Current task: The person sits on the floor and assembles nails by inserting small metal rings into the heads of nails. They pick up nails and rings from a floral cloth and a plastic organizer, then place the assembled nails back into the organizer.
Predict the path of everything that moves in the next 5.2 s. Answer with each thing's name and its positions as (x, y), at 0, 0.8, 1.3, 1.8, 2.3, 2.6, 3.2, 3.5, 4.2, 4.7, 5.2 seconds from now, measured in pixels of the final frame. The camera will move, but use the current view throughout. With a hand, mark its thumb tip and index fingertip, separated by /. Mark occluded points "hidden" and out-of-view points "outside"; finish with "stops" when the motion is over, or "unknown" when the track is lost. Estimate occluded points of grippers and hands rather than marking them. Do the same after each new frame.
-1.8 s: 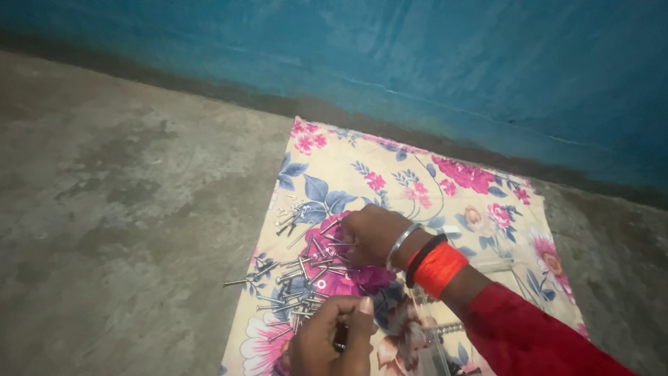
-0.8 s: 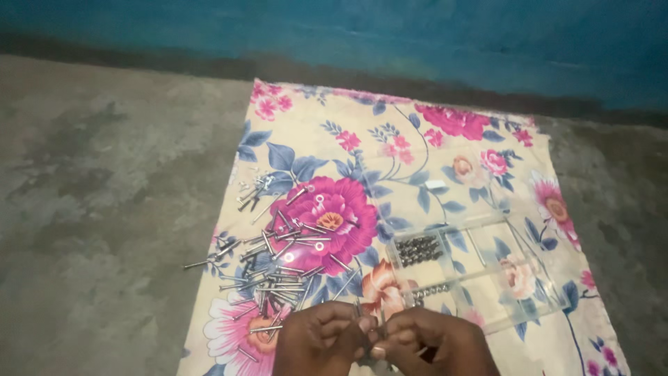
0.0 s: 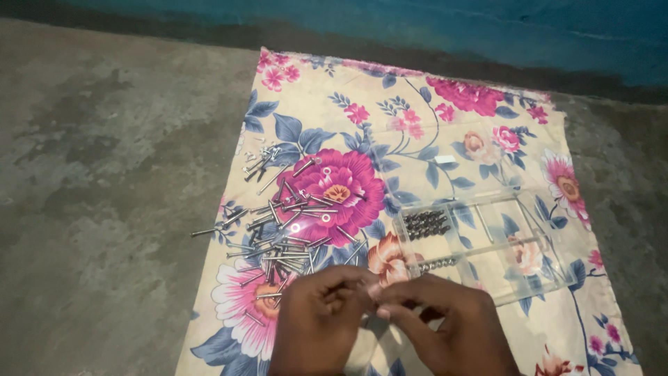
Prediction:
long silver nail: (376, 296) (379, 277) (369, 281) (372, 275) (382, 278) (401, 276) (390, 305) (380, 294) (372, 268) (382, 279) (501, 228)
left hand: (367, 294)/(376, 284) (354, 271)/(357, 297) (338, 264)/(331, 313) (339, 270)/(348, 280) (344, 277)/(347, 294) (371, 287)/(378, 308) (371, 287)/(381, 270) (361, 279)/(370, 269) (335, 267)/(346, 251) (343, 274)/(353, 263) (346, 274)/(339, 248)
right hand: (389, 313)/(384, 296) (407, 279)/(400, 270) (403, 283)/(397, 274) (410, 283)/(405, 278) (418, 285)/(412, 273) (409, 281)/(401, 270) (399, 300)/(379, 295) (400, 294)/(389, 301) (413, 307)/(416, 290) (410, 299)/(410, 283) (519, 248)/(526, 244)

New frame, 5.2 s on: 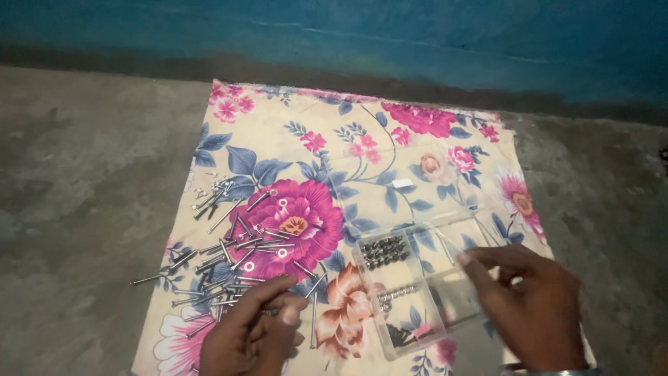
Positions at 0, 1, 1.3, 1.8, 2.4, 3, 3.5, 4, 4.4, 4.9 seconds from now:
long silver nail: (451, 244) (447, 245) (440, 243) (447, 245) (433, 238) (439, 238) (437, 240) (436, 238) hidden hidden
left hand: (296, 309)/(291, 280) (296, 305)/(298, 296) (298, 304)/(300, 295) (298, 305)/(300, 297) (301, 302)/(297, 295) (305, 309)/(300, 300) (307, 313)/(303, 301) (306, 314)/(299, 306) (310, 313)/(307, 301) (314, 307)/(309, 299)
right hand: (468, 264)/(475, 259) (451, 265)/(452, 253) (441, 263)/(440, 246) (444, 260)/(449, 242) (435, 261)/(436, 244) (430, 258)/(437, 248) (420, 264)/(437, 265) (421, 260)/(438, 251) (439, 247)/(442, 243) (437, 256)/(436, 246)

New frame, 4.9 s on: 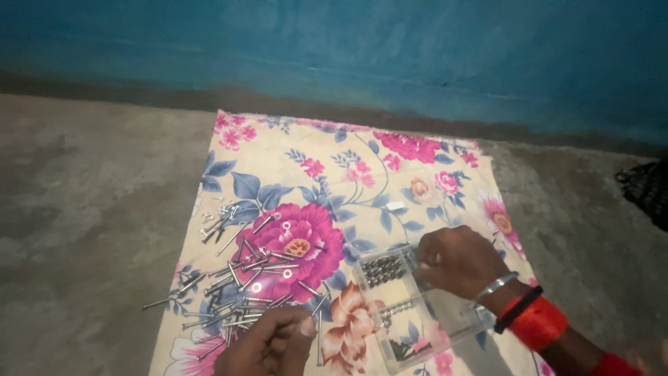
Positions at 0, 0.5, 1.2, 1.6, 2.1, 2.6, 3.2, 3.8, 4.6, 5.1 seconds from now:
long silver nail: hidden hidden hidden hidden hidden hidden hidden outside (329, 354) (326, 360)
left hand: (309, 319)/(304, 312) (313, 314)/(309, 307) (322, 315)/(316, 308) (326, 317)/(318, 309) (326, 317)/(317, 310) (326, 318)/(316, 311) (288, 317)/(277, 307) outside (323, 367)/(315, 360) (320, 355)/(314, 329)
right hand: (423, 269)/(422, 260) (432, 263)/(440, 260) (451, 263)/(453, 266) (448, 265)/(447, 266) (446, 260)/(448, 261) (440, 261)/(448, 254) (480, 340)/(487, 333) outside (354, 355)/(346, 328) outside/(349, 370)

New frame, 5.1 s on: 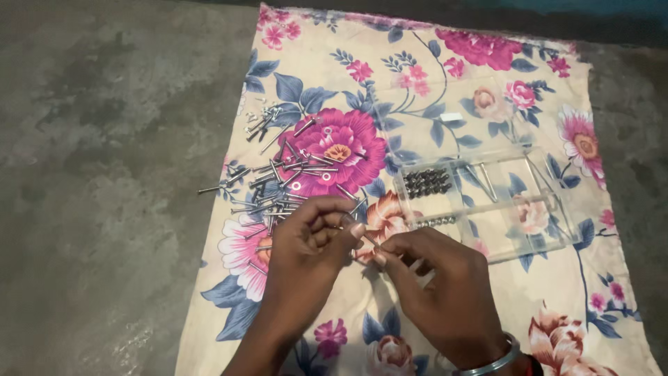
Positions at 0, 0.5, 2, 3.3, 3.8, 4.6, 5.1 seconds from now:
long silver nail: (364, 236) (361, 232) (375, 230) (375, 229) (401, 237) (498, 225) (455, 268)
left hand: (359, 230)/(355, 209) (359, 225)/(359, 207) (366, 240)/(374, 225) (347, 217)/(350, 247) (378, 254)/(384, 273) (326, 211)/(348, 226) (400, 266)/(411, 292)
right hand: (385, 257)/(386, 248) (372, 267)/(378, 250) (391, 243)/(386, 209) (401, 235)/(395, 221) (417, 225)/(415, 208) (569, 178)/(470, 170) (524, 222)/(440, 204)

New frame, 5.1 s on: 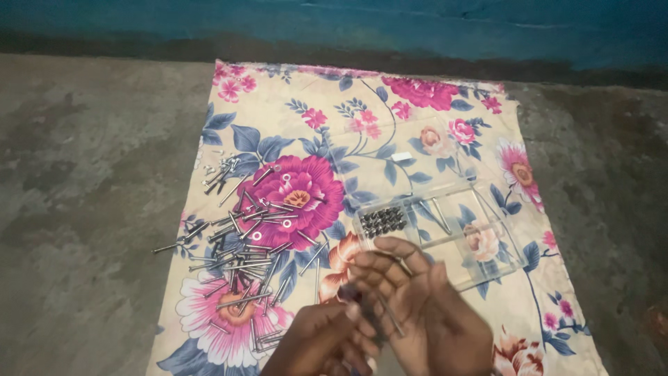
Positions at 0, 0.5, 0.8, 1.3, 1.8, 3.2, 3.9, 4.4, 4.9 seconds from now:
long silver nail: (389, 311) (345, 289) (350, 280) (443, 234) (420, 225) (421, 217) stops
long silver nail: (317, 281) (317, 281) (317, 281) (317, 281) (317, 281) (317, 281) (306, 285) (298, 288) (319, 286)
left hand: (355, 309)/(369, 334) (329, 303)/(336, 308) (324, 293)/(331, 288) (322, 297)/(324, 287) (322, 299)/(321, 287) (298, 281)/(296, 269) (306, 296)/(299, 271) (304, 286)/(294, 281) (319, 281)/(318, 276)
right hand: (447, 261)/(380, 249) (371, 292)/(355, 275) (382, 280)/(374, 269) (453, 236)/(452, 231) (427, 248)/(418, 232) (422, 248)/(430, 226) (396, 272)/(401, 247) (348, 298)/(342, 262) (356, 289)/(335, 270)

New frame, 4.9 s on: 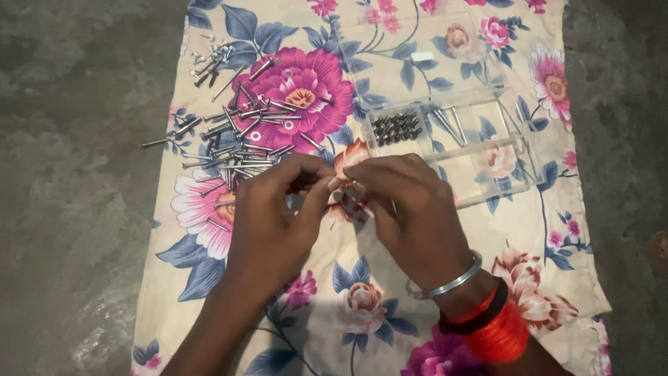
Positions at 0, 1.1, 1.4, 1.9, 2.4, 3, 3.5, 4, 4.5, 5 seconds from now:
long silver nail: (339, 180) (333, 173) (336, 163) (344, 157) (487, 121) (473, 103) (468, 100) stops
long silver nail: (327, 150) (327, 150) (327, 150) (327, 150) (327, 150) (327, 150) (327, 150) (310, 168) (355, 150) (302, 156)
left hand: (334, 181)/(332, 176) (330, 181)/(330, 185) (331, 177)/(325, 180) (332, 179)/(333, 175) (328, 189)/(331, 177) (324, 191)/(329, 181) (266, 146)/(273, 147) (299, 192)/(288, 184) (333, 185)/(328, 185) (315, 173)/(329, 170)
right hand: (376, 194)/(354, 169) (339, 209)/(344, 187) (341, 205)/(343, 187) (357, 198)/(352, 184) (483, 139)/(483, 134) (459, 147)/(463, 131) (456, 154)/(463, 129) (452, 149)/(463, 129) (383, 183)/(387, 140) (428, 156)/(368, 153)

